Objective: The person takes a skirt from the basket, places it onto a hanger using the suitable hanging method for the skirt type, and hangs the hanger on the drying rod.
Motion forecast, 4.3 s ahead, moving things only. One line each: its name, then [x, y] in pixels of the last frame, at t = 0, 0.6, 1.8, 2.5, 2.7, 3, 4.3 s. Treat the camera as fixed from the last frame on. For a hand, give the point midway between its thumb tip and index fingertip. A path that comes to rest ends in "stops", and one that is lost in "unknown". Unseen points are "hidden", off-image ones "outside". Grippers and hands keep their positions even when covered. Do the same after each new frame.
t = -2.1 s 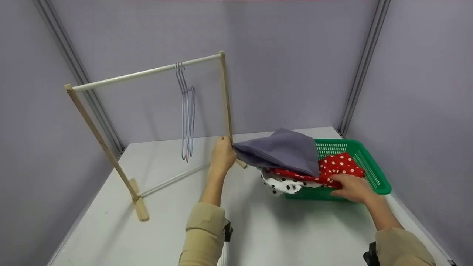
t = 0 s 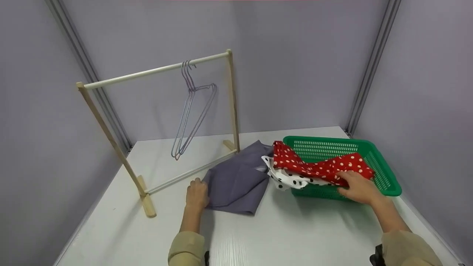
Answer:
purple skirt: [238, 182] [237, 182] [248, 170] [238, 190] [235, 189] [232, 185] [209, 183]
left hand: [202, 191] [201, 186] [227, 173] [208, 175] [202, 171] [188, 170] [159, 169]
right hand: [336, 181] [294, 165] [232, 188] [235, 163] [240, 172] [247, 167] [250, 143]

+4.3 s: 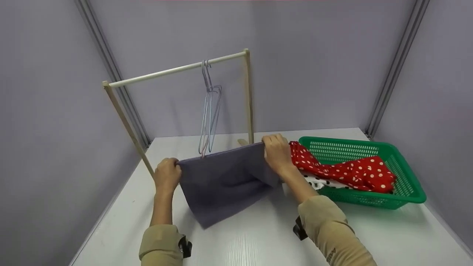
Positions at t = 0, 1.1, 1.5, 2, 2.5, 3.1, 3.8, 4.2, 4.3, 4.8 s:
purple skirt: [224, 181] [233, 186] [232, 183] [231, 183] [232, 190] [241, 192] [240, 200] [241, 199] [243, 198] [249, 193]
left hand: [176, 165] [208, 210] [190, 192] [181, 190] [181, 201] [190, 210] [191, 233] [193, 229] [193, 226] [202, 208]
right hand: [265, 142] [262, 173] [260, 177] [260, 153] [262, 183] [276, 207] [277, 222] [270, 225] [273, 221] [257, 218]

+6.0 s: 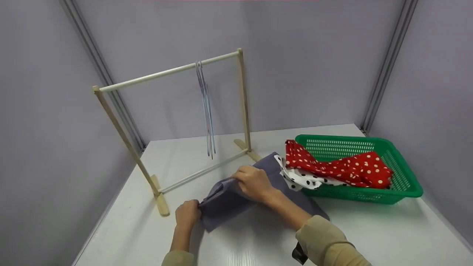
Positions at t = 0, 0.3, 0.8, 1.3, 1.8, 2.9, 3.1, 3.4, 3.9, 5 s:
purple skirt: [248, 198] [242, 189] [250, 199] [249, 205] [246, 205] stops
left hand: [197, 210] [198, 209] [195, 167] [186, 180] [197, 219] [199, 214] [198, 214] [193, 214] [205, 224] [202, 217]
right hand: [234, 179] [242, 167] [245, 193] [231, 240] [238, 238] [240, 236] [240, 237] [236, 236] [245, 228] [262, 220]

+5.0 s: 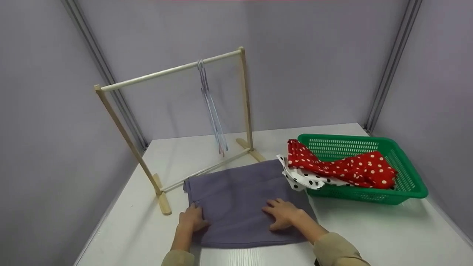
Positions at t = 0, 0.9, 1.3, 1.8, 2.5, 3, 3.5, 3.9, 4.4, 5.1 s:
light blue wire hanger: [212, 114] [212, 114] [212, 114] [212, 114] [206, 113] [199, 103] [184, 114] [178, 108] [187, 132] [180, 163]
left hand: [204, 217] [204, 214] [202, 161] [219, 144] [210, 139] [202, 131] [190, 150] [184, 149] [191, 169] [186, 194]
right hand: [264, 220] [267, 221] [267, 221] [267, 221] [267, 221] [267, 221] [267, 221] [267, 220] [267, 220] [241, 231]

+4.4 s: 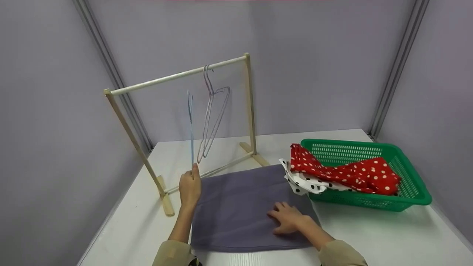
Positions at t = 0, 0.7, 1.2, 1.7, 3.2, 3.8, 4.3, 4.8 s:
purple skirt: [250, 209] [250, 209] [253, 209] [255, 207] [267, 202] stops
light blue wire hanger: [191, 134] [184, 165] [183, 167] [179, 170] [208, 177] [216, 183] [217, 186] [226, 188]
left hand: [195, 171] [189, 196] [187, 202] [184, 205] [213, 212] [221, 216] [221, 221] [218, 227]
right hand: [269, 224] [243, 234] [218, 243] [228, 216] [246, 187] [229, 204] [227, 216] [232, 195]

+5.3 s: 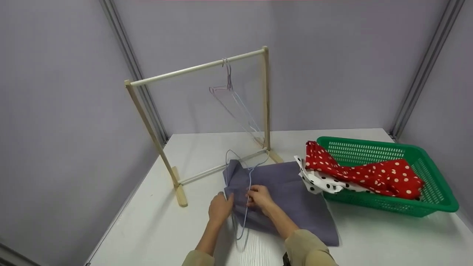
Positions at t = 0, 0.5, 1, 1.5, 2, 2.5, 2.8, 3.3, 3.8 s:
purple skirt: [279, 201] [280, 201] [278, 203] [271, 205] stops
light blue wire hanger: [242, 188] [245, 189] [249, 190] [251, 193] [257, 192] [275, 192] [278, 192] [281, 191] [278, 194]
left hand: [228, 197] [232, 188] [217, 207] [213, 218] [218, 202] [217, 198] [218, 199] [219, 202] [222, 207]
right hand: [246, 192] [250, 194] [256, 195] [255, 194] [263, 197] [278, 196] [281, 197] [283, 197] [277, 197]

